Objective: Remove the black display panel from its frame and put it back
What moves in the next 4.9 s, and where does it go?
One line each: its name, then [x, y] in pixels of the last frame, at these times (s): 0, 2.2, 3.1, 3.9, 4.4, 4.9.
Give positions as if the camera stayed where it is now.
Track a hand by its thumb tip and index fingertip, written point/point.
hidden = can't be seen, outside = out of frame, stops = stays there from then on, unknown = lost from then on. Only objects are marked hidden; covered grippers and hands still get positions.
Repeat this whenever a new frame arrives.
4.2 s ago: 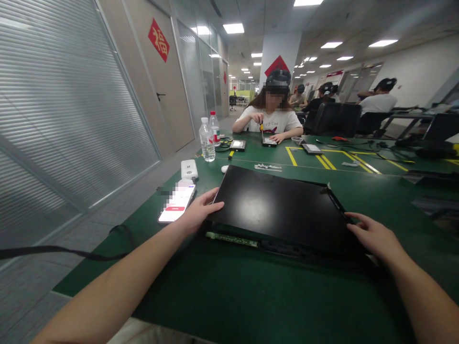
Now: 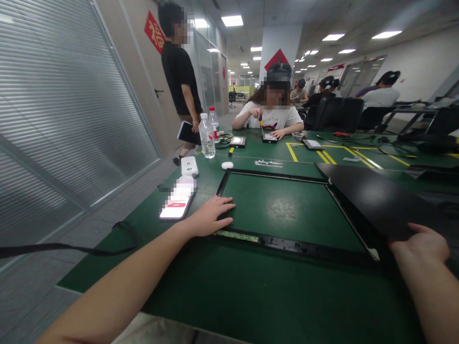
black display panel: [387, 199] [292, 200] [268, 196] [280, 202] stops
left hand: [233, 220]/[238, 207] [209, 188]/[219, 178] [200, 183]/[211, 168] [216, 197]/[225, 183] [226, 194]/[228, 186] [226, 196]/[226, 187]
right hand: [402, 228]/[418, 224] [360, 215]/[356, 206] [355, 205]/[350, 194] [358, 208]/[357, 204] [354, 208]/[355, 206] unknown

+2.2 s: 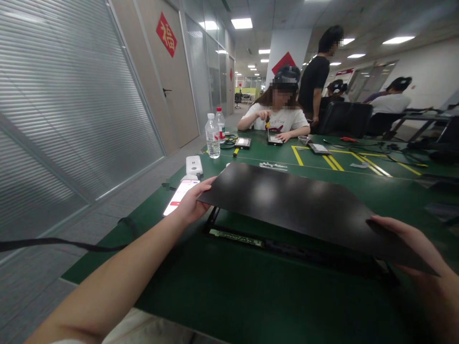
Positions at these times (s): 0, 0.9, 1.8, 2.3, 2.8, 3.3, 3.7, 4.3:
black display panel: [298, 204] [273, 199] [284, 206] stops
left hand: [213, 188]/[224, 178] [205, 183]/[216, 168] [220, 198]/[229, 183] [230, 195]/[232, 186] [230, 197]/[230, 188] stops
right hand: [368, 223]/[364, 214] [363, 213]/[357, 201] [366, 216]/[364, 212] [362, 216]/[362, 213] unknown

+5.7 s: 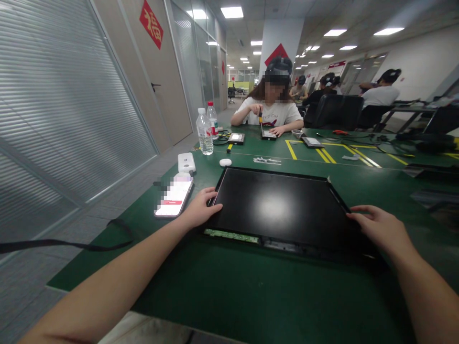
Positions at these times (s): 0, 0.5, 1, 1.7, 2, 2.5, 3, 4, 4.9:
left hand: [222, 206]/[222, 197] [222, 207]/[222, 198] [224, 211]/[225, 193] [221, 228]/[233, 212] [220, 228]/[236, 211] [219, 227]/[234, 214] [218, 227]/[232, 217] [214, 198]/[220, 194] [212, 198]/[222, 195]
right hand: [350, 211]/[351, 214] [350, 213]/[349, 215] [349, 213]/[349, 216] [354, 219]/[348, 214] [357, 222]/[346, 213] [357, 222]/[345, 215] [356, 221]/[345, 214] [353, 220]/[343, 214] [350, 218]/[344, 215]

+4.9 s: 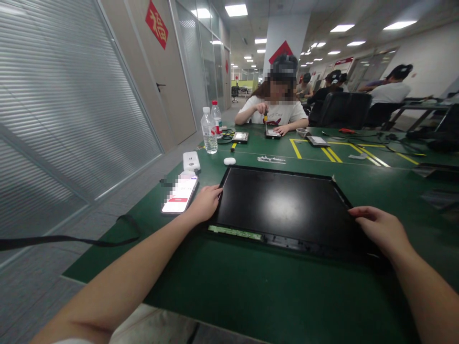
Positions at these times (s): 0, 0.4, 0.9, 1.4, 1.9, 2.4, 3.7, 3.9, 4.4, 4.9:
black display panel: [284, 205] [284, 206] [284, 206] [284, 200] [282, 199] [282, 199] [282, 197] [282, 195] [281, 194] [293, 188]
left hand: [217, 196]/[226, 193] [217, 197]/[219, 192] [217, 196]/[224, 193] [219, 189]/[222, 181] [220, 187]/[221, 180] [225, 191]/[218, 178] [224, 187]/[228, 177] [228, 193]/[232, 178] [229, 194]/[232, 177] [219, 185]/[226, 169]

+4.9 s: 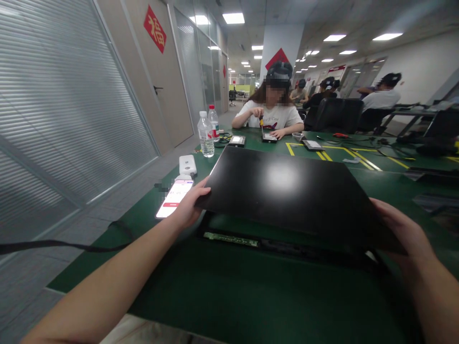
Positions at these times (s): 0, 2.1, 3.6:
black display panel: [288, 193] hidden [388, 200]
left hand: [215, 190]/[222, 173] [230, 221]/[233, 208] [230, 221]/[234, 208]

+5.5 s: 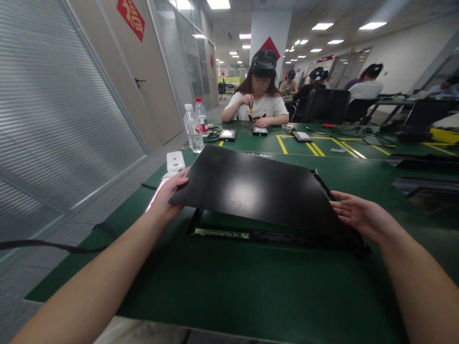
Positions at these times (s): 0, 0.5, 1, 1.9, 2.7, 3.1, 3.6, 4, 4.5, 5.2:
black display panel: [257, 190] [264, 193] [265, 195] [268, 198] [268, 198] [268, 198] [267, 197] [267, 196] [269, 201] [269, 202]
left hand: [190, 180]/[199, 164] [204, 189]/[210, 175] [208, 192]/[213, 178] [212, 195]/[216, 182] [212, 196]/[216, 183] [211, 196]/[216, 183] [211, 196]/[216, 185] [210, 193]/[214, 183] [209, 200]/[210, 192] [210, 203]/[211, 195]
right hand: [337, 203]/[329, 194] [341, 200]/[340, 193] [338, 200]/[338, 194] [336, 203]/[336, 198] [336, 204]/[335, 202] stops

